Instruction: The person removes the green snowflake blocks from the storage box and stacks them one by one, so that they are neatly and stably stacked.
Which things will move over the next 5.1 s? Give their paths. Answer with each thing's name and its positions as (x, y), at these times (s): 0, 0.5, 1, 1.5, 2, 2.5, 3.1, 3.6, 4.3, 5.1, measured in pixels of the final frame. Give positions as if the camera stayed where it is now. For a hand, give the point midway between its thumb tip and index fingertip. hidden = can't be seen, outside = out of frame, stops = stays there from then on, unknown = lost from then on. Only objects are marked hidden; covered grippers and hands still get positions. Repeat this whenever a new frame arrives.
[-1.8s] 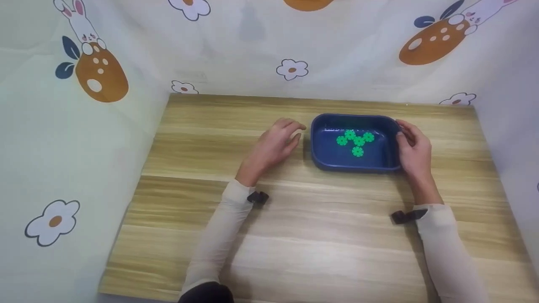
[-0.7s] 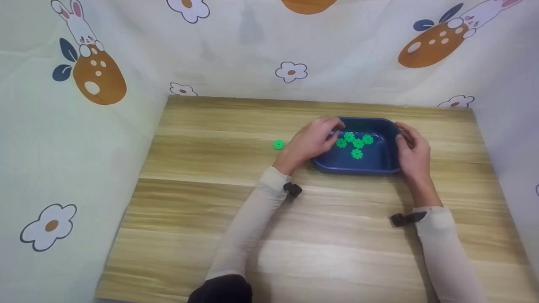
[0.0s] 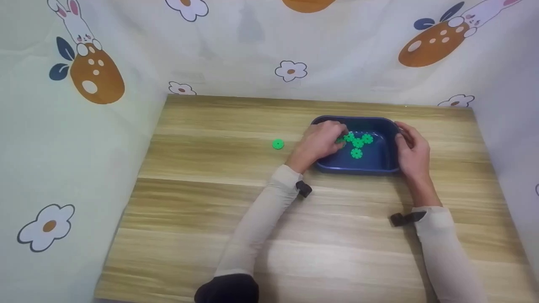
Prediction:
green snowflake block: (341, 141) (341, 142) (341, 143) (345, 137) (346, 127) (338, 122) (315, 123) (300, 126) (279, 129) (277, 142)
left hand: (342, 142) (339, 146) (342, 145) (345, 141) (346, 132) (339, 126) (318, 125) (302, 128) (281, 133) (276, 145)

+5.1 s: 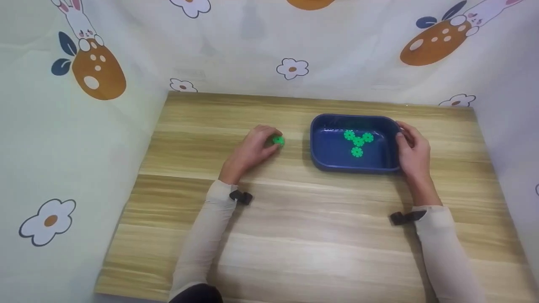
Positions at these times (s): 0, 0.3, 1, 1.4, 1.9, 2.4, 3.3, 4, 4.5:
left hand: (277, 143) (277, 143) (277, 145) (277, 145) (278, 145) (278, 144) (319, 142) (355, 150) (358, 157)

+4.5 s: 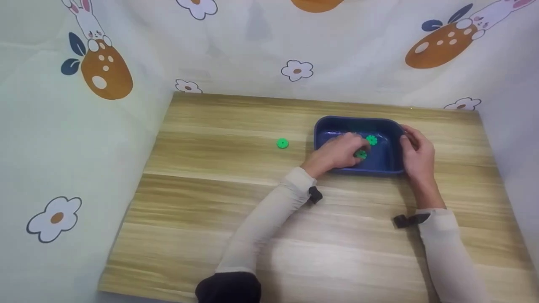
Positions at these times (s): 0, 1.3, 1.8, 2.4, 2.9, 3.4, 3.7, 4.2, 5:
green snowflake block: (361, 154) (365, 158) (365, 158) (370, 149) (362, 144) (350, 141) (333, 134) (317, 132) (284, 131)
left hand: (362, 159) (362, 161) (363, 160) (371, 153) (364, 148) (351, 145) (334, 138) (318, 135) (286, 136)

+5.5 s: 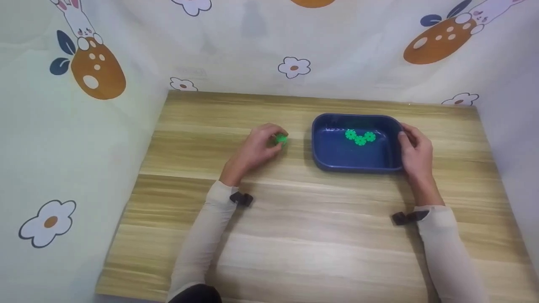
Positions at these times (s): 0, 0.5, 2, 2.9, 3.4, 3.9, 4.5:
left hand: (281, 143) (279, 145) (279, 145) (283, 135) (299, 134) (318, 131) (344, 133)

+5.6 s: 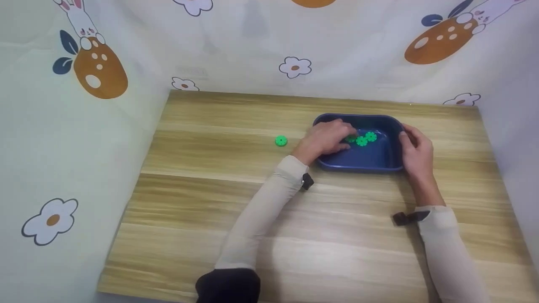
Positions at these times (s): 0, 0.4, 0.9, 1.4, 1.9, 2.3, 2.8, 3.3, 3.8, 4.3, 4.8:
green snowflake block: (351, 138) (346, 139) (345, 138) (347, 134) (350, 127) (344, 125) (330, 124) (316, 126) (297, 127) (288, 127) (280, 133)
left hand: (349, 145) (346, 145) (345, 142) (349, 139) (353, 132) (346, 131) (332, 129) (316, 132) (298, 132) (287, 132) (280, 137)

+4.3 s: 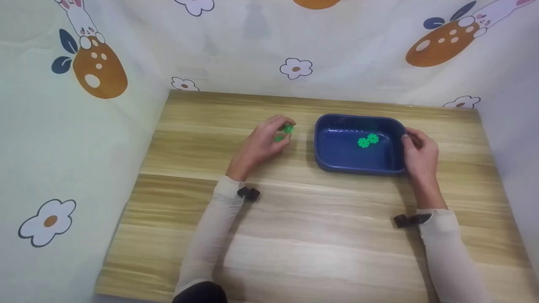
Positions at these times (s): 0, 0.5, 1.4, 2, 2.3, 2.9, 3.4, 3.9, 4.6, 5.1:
green snowflake block: (288, 129) (281, 134) (281, 141) stops
left hand: (288, 133) (280, 138) (280, 144) (280, 143) (281, 143) (281, 143) (282, 141) (296, 140) (323, 140) (344, 140)

